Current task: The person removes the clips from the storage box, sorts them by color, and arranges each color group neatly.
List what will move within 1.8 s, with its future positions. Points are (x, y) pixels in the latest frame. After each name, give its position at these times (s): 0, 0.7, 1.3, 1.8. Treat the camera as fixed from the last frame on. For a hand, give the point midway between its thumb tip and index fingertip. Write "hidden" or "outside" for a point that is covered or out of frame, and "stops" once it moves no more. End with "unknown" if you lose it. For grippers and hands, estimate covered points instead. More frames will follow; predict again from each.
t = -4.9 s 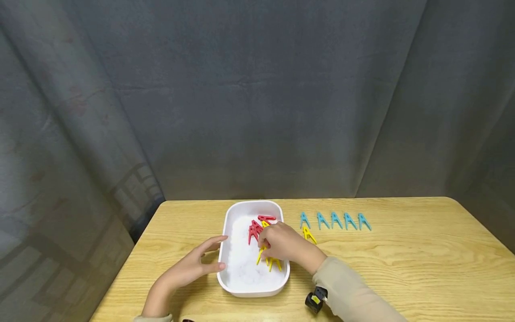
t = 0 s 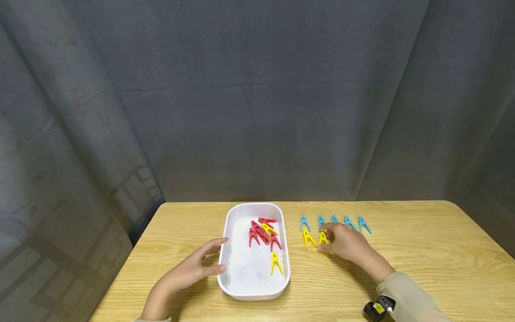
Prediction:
right hand: (323, 241) (299, 238) (273, 251) unknown

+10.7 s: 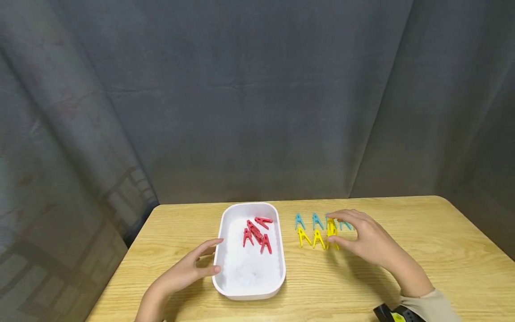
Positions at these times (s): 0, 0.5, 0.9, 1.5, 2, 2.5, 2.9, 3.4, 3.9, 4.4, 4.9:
yellow clip: (332, 228) (355, 227) (351, 231) (349, 236) stops
right hand: (333, 231) (355, 228) (351, 233) (348, 241) (348, 240) (350, 240) (351, 236) (340, 230) (326, 233) (312, 234) (279, 234)

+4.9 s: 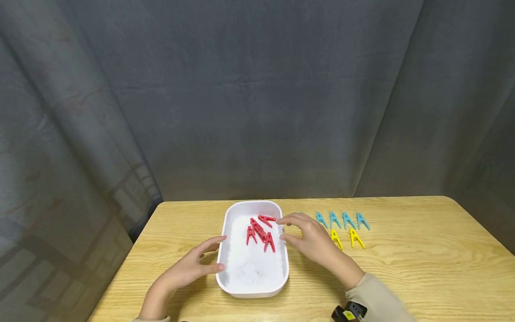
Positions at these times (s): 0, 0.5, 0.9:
right hand: (282, 233) (261, 230) unknown

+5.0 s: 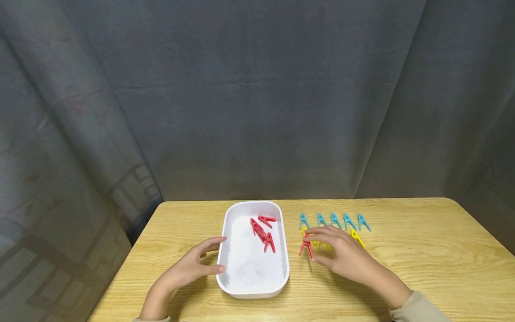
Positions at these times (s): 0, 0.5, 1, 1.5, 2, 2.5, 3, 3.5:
red clip: (306, 248) (313, 257) (313, 261) stops
right hand: (312, 253) (318, 262) (318, 265) (316, 264) (312, 255) (292, 246) (276, 240) (265, 234)

